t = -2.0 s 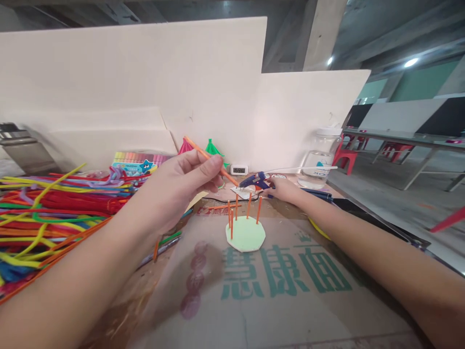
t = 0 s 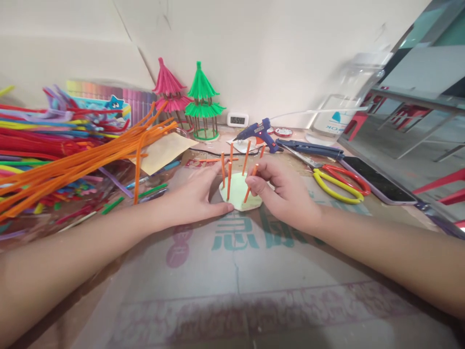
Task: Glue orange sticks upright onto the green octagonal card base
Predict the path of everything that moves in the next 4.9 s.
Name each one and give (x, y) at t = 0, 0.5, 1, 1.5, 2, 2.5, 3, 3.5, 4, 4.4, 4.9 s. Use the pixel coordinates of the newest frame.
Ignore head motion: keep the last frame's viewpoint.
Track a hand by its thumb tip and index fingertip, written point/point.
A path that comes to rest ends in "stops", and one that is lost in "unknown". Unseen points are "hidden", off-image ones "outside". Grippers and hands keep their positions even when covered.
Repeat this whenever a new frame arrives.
right hand: (246, 180)/(251, 186) (243, 179)/(250, 185) (243, 180)/(249, 187) (241, 182)/(248, 189) (239, 184)/(247, 191) (240, 184)/(248, 192) (239, 186)/(247, 193) (241, 187)/(241, 177) (248, 184)/(239, 167) (246, 181)/(240, 162) (238, 189)/(245, 199)

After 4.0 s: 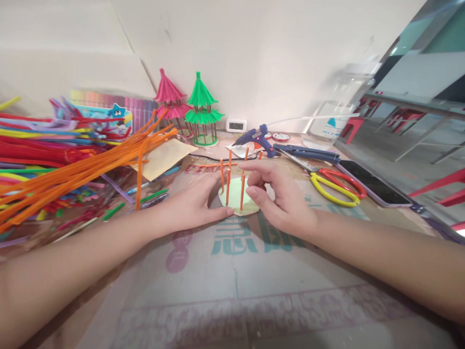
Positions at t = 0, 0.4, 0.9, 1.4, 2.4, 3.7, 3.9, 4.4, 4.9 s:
green octagonal card base: (239, 196) (239, 196) (239, 196) (239, 196) (239, 196) (242, 189) (243, 186) (245, 181) (245, 181)
right hand: (246, 190)/(237, 173) (244, 187)/(238, 168) (236, 194)/(244, 203) (235, 194)/(245, 205) (254, 171)/(248, 167) (268, 176)/(263, 172) (265, 181)/(256, 185) stops

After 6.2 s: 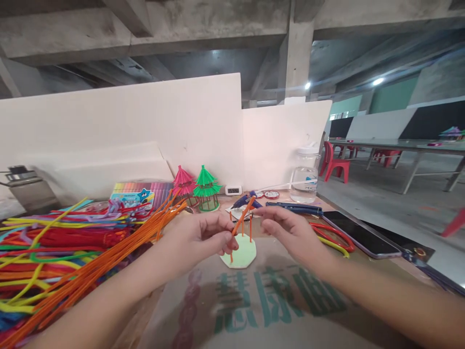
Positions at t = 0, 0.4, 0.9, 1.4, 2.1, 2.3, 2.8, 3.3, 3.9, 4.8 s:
short orange stick: (243, 217) (239, 224) (238, 228) (228, 228) (231, 228) (232, 230) (230, 228) (235, 226) (243, 244) (234, 231)
left hand: (235, 238)/(236, 242) (240, 238)/(239, 243) (239, 241)/(242, 248) (238, 229)/(242, 232) (240, 217)/(239, 242) (241, 214)/(242, 244) (238, 214)/(239, 244) (234, 228)/(233, 252) (247, 246)/(250, 256) (233, 228)/(235, 226)
right hand: (261, 222)/(253, 216) (232, 227)/(228, 232) (252, 214)/(249, 233) (257, 205)/(244, 200) (238, 248)/(243, 252) (238, 246)/(243, 251) (238, 243)/(243, 256) (244, 236)/(237, 242) (242, 234)/(238, 240) (241, 235)/(245, 244)

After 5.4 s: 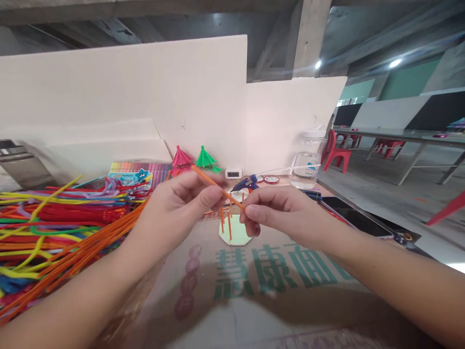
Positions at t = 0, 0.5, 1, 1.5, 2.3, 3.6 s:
short orange stick: (219, 188) (230, 202) (215, 186) (203, 176) (185, 160) (220, 195)
blue hot glue gun: (247, 183) (247, 183) (247, 183) (250, 185) (248, 183) (291, 227)
left hand: (227, 184)/(226, 174) (235, 190)/(239, 212) (222, 176)/(225, 193) unknown
right hand: (241, 211)/(248, 227) (241, 230)/(239, 235) (256, 199)/(248, 206) (263, 190)/(262, 182) (245, 189)/(247, 187) (267, 235)/(268, 223)

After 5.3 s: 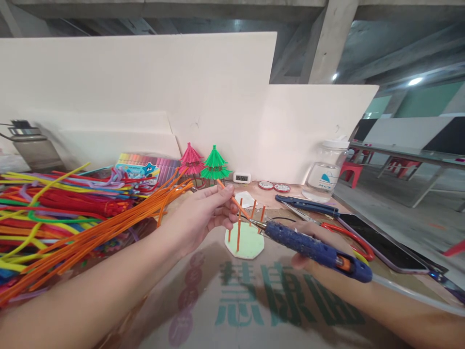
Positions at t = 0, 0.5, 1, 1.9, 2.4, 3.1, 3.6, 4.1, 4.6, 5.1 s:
short orange stick: (234, 200) (233, 199) (226, 190) (207, 169) (210, 173) (241, 216) (258, 242) (271, 233) (265, 240) (267, 241)
left hand: (238, 186)/(234, 203) (238, 185)/(235, 204) (228, 177)/(228, 194) (209, 155)/(209, 174) (217, 160)/(211, 178) (250, 211)/(239, 224) (267, 243)/(257, 252) (227, 224)/(221, 204) (250, 257)/(247, 210) (249, 262)/(247, 214)

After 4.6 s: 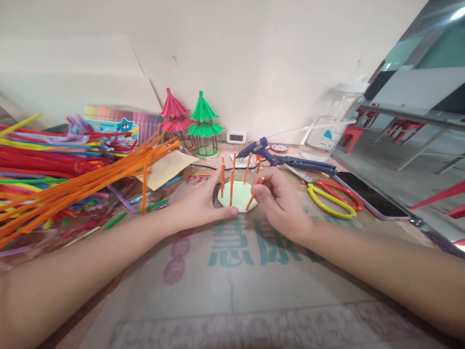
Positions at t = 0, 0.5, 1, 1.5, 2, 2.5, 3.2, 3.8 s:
short orange stick: (254, 195) (257, 196) (251, 204) stops
left hand: (239, 213)/(237, 169) (238, 218)/(236, 173) (239, 224)/(240, 177) (239, 224)/(242, 182) (238, 223)/(243, 184) (239, 224)/(244, 186) (238, 224)/(241, 182) (237, 224)/(242, 178)
right hand: (253, 185)/(254, 191) (256, 187)/(257, 193) (246, 198)/(252, 204) (246, 198)/(251, 203) (245, 199)/(249, 204) (244, 197)/(250, 202) (244, 198)/(251, 204) (253, 202)/(247, 182)

